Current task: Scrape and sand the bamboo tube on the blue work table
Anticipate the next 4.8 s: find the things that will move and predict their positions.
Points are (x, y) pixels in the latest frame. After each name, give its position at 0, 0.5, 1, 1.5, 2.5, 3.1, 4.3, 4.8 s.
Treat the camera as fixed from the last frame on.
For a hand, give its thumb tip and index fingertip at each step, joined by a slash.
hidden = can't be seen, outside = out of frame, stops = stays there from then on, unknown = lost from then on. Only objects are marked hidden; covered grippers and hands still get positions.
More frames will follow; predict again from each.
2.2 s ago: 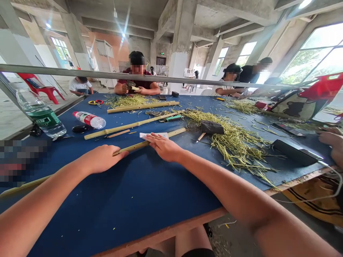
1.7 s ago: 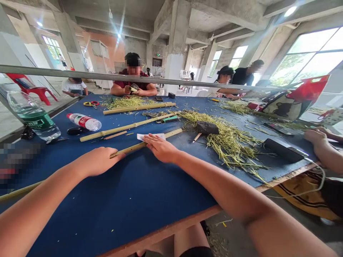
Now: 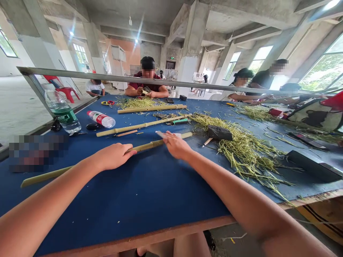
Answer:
white sandpaper sheet: (168, 136) (163, 137) (161, 138) (160, 139) (164, 140) (159, 141) (159, 140) (156, 141)
right hand: (166, 140)/(161, 135) (161, 142)/(156, 136) (159, 143)/(154, 137) (157, 145)/(151, 138) (161, 144)/(156, 138) (158, 145)/(152, 138) (158, 145)/(152, 138) (155, 148)/(148, 141)

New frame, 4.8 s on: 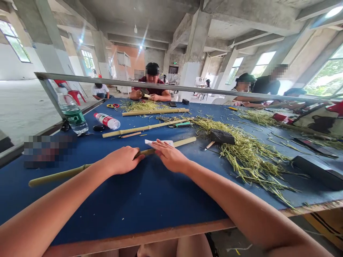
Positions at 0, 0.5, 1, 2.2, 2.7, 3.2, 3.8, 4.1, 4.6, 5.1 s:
white sandpaper sheet: (159, 143) (163, 144) (165, 141) (160, 144) (156, 146) (172, 139) (165, 142) (177, 139) (165, 142) (166, 139)
right hand: (159, 150)/(152, 143) (162, 148)/(156, 141) (165, 146)/(160, 139) (159, 148)/(153, 143) (157, 150)/(150, 144) (169, 144)/(164, 138) (163, 148)/(158, 141) (172, 142)/(169, 139) (165, 147)/(158, 140) (164, 145)/(159, 138)

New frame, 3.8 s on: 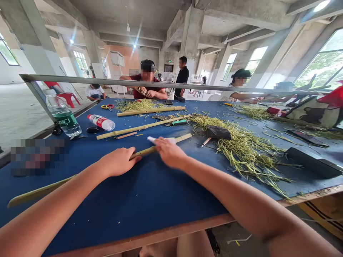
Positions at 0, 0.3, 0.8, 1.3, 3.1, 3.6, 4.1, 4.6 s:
white sandpaper sheet: (161, 141) (173, 137) (161, 140) (162, 138) (178, 131) stops
right hand: (159, 147)/(155, 140) (169, 140)/(165, 137) (161, 145)/(154, 139) (160, 143)/(155, 137) (172, 135)/(169, 131) stops

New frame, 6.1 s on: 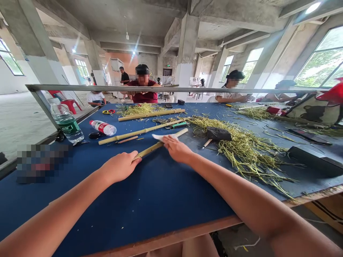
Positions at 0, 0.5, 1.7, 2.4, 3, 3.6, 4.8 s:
white sandpaper sheet: (165, 138) (168, 137) (155, 146) (170, 138) (177, 135) (180, 135) (158, 143)
right hand: (164, 145)/(160, 139) (166, 143)/(162, 138) (157, 152)/(150, 147) (167, 141)/(165, 138) (174, 138)/(172, 136) (178, 138)/(175, 136) (159, 149)/(154, 144)

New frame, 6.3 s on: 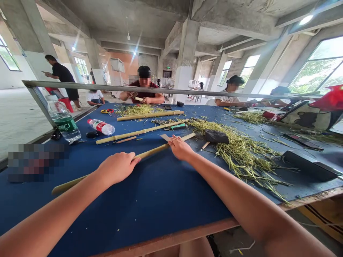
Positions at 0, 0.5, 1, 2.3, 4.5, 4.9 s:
white sandpaper sheet: (170, 139) (170, 138) (167, 139) (149, 146) hidden (166, 139)
right hand: (168, 142)/(166, 139) (168, 141)/(165, 137) (164, 143)/(161, 138) (154, 153)/(146, 146) unknown

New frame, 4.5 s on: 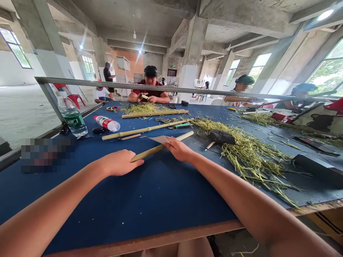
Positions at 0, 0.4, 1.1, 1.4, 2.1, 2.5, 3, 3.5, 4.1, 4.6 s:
white sandpaper sheet: hidden (170, 138) (158, 142) (186, 134) (186, 125) (182, 131) (174, 136) (171, 140) (169, 146) (166, 161)
left hand: (145, 161)/(132, 167) (145, 155)/(134, 167) (142, 156)/(135, 160) (140, 155)/(132, 160) (141, 157)/(132, 162) (141, 157)/(131, 163) (141, 157)/(131, 163) (141, 157)/(131, 163) (141, 156)/(132, 163) (140, 157)/(134, 163)

